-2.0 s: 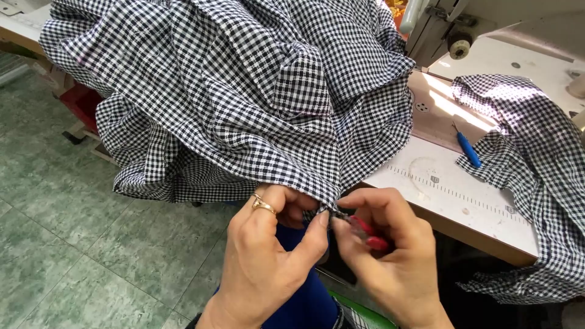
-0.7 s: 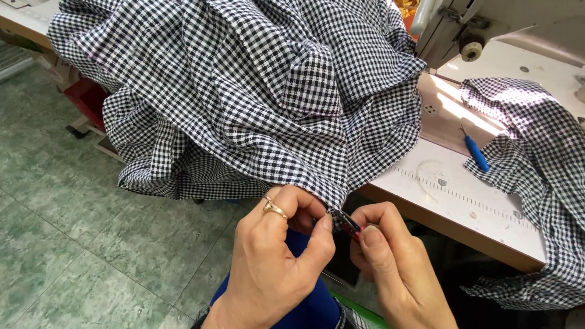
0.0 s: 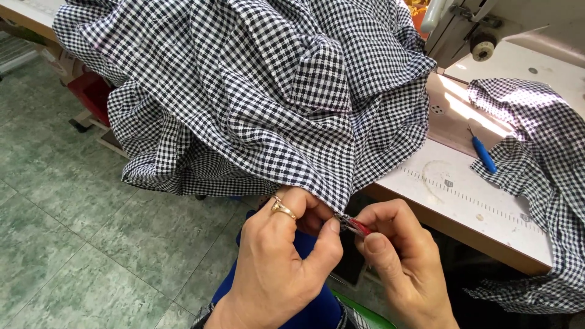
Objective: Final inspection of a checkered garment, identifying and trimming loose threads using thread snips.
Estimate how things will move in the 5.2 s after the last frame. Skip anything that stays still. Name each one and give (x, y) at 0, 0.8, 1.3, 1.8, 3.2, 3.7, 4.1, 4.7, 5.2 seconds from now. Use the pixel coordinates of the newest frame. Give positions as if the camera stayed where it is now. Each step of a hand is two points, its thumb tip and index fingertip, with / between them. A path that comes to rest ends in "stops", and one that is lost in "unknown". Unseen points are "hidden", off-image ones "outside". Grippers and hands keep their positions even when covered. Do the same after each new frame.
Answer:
red thread snips: (361, 228) (368, 229) (385, 217) (378, 216) (363, 223) (357, 218) (381, 228) (418, 193) (373, 254)
left hand: (334, 225)/(321, 222) (332, 223)/(322, 222) (331, 221)/(323, 220) (330, 211)/(323, 212) (336, 217)/(321, 218) (332, 217)/(320, 215) (331, 217)/(318, 216) (295, 211)/(292, 209) (235, 123)/(264, 115)
right hand: (371, 235)/(357, 230) (350, 230)/(355, 216) (366, 210)/(362, 199) (384, 222)/(373, 207) (364, 231)/(361, 218) (353, 222)/(356, 213) (350, 223)/(353, 205) (397, 191)/(373, 201) (324, 238)/(335, 229)

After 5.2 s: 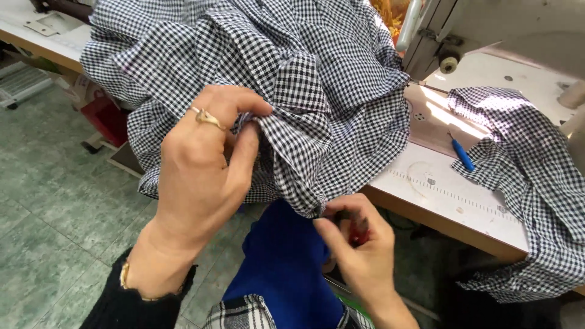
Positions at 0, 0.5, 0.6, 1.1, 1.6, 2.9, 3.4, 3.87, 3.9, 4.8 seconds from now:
large black-and-white checkered garment: (256, 99) (248, 90) (250, 90) (256, 94) (259, 97) (258, 88) (261, 88) (264, 94) stops
red thread snips: (359, 230) (391, 196) (421, 180) (408, 177) (404, 174) (379, 207) (443, 136) (455, 123) (455, 123) (450, 124)
left hand: (244, 120)/(265, 113) (222, 126)/(237, 124) (214, 147)/(225, 150) (241, 180)/(242, 181) (244, 170)/(239, 184) (181, 127)/(190, 139) (190, 150)/(197, 158) (239, 173)/(245, 182) (241, 174)/(246, 182) (286, 190)/(281, 177)
right hand: (318, 220)/(327, 211) (367, 195)/(363, 186) (394, 180)/(383, 175) (385, 180)/(372, 179) (378, 175)/(368, 177) (363, 195)/(371, 169) (408, 141)/(401, 148) (428, 126)/(418, 140) (428, 125)/(418, 140) (418, 139)/(422, 143)

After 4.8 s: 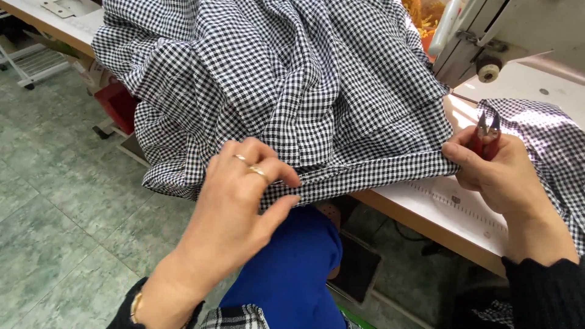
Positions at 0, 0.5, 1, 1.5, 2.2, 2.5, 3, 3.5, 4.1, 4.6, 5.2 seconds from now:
red thread snips: (486, 136) (484, 136) (483, 137) (483, 137) (483, 138) (478, 139) (511, 184) (365, 191) (402, 184) (367, 178) (367, 180)
left hand: (297, 199)/(293, 185) (330, 185)/(308, 188) (315, 191)/(307, 185) (321, 189)/(309, 185) (315, 182)/(310, 182) (315, 185)/(312, 186) (310, 183)/(309, 186) (315, 189)/(314, 192) (316, 184)/(313, 186) (315, 186)/(310, 189) (319, 192)/(312, 189)
right hand: (447, 149)/(451, 154) (446, 149)/(449, 155) (445, 150)/(448, 155) (444, 149)/(449, 156) (442, 151)/(447, 157) (440, 152)/(444, 158) (450, 155)/(457, 161) (326, 188)/(326, 201) (363, 176)/(357, 169) (340, 185)/(336, 184) (339, 186)/(336, 187)

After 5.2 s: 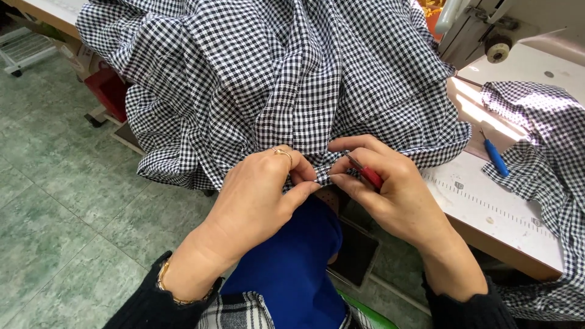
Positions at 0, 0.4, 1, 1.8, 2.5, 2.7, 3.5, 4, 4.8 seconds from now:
red thread snips: (367, 173) (381, 171) (387, 167) (385, 188) (381, 185) (381, 184) (378, 185) (389, 176) (388, 192)
left hand: (317, 185)/(309, 182) (312, 185)/(312, 185) (327, 179)/(327, 181) (324, 177)/(325, 180) (325, 176)/(322, 179) (327, 177)/(327, 178) (341, 179)/(340, 175) (342, 179)/(343, 176) (325, 180)/(324, 180)
right hand: (337, 179)/(334, 180) (347, 181)/(340, 171) (355, 177)/(351, 155) (346, 190)/(348, 193) (345, 187)/(349, 217) (345, 188)/(350, 218) (344, 188)/(348, 217) (357, 177)/(350, 174) (349, 186)/(344, 175)

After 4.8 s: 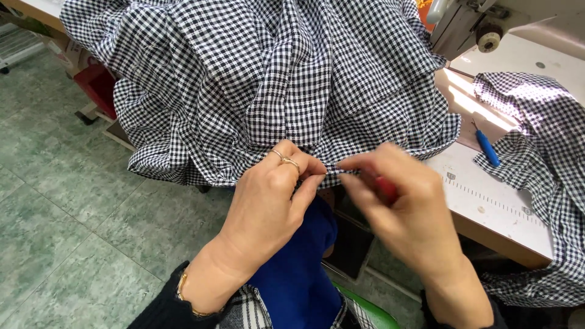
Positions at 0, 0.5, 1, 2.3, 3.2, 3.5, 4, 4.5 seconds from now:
red thread snips: (382, 186) (371, 178) (371, 181) (361, 190) (338, 188) (345, 186) (354, 181) (352, 185)
left hand: (319, 174)/(318, 174) (298, 194)/(295, 176) (303, 183)/(299, 178) (292, 185)/(296, 186) (295, 186)/(294, 187) (277, 190)/(292, 182) (281, 196)/(299, 181) (286, 195)/(308, 182)
right hand: (343, 180)/(338, 169) (343, 177)/(340, 178) (341, 179)/(335, 175) (330, 192)/(321, 187) (308, 188)/(308, 190) (315, 187)/(310, 190) (319, 184)/(320, 195) (321, 184)/(320, 193)

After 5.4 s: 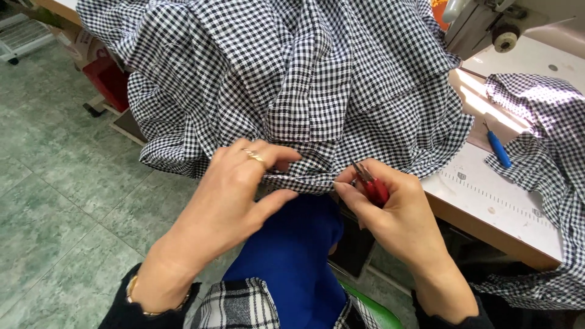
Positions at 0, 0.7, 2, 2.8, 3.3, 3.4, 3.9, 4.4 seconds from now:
large black-and-white checkered garment: (288, 78) (277, 80) (280, 88) stops
red thread snips: (372, 186) (328, 198) (351, 185) (318, 199) (315, 203) (316, 201) (314, 199) (340, 189)
left hand: (293, 195)/(298, 161) (241, 173)/(245, 164) (292, 205)/(286, 218) (294, 207)/(287, 219) stops
right hand: (338, 186)/(342, 196) (304, 203)/(301, 194) (313, 187)/(319, 176) (323, 198)/(333, 220) (323, 201)/(322, 214) (324, 202)/(320, 210) (312, 204)/(322, 211) (328, 193)/(329, 188)

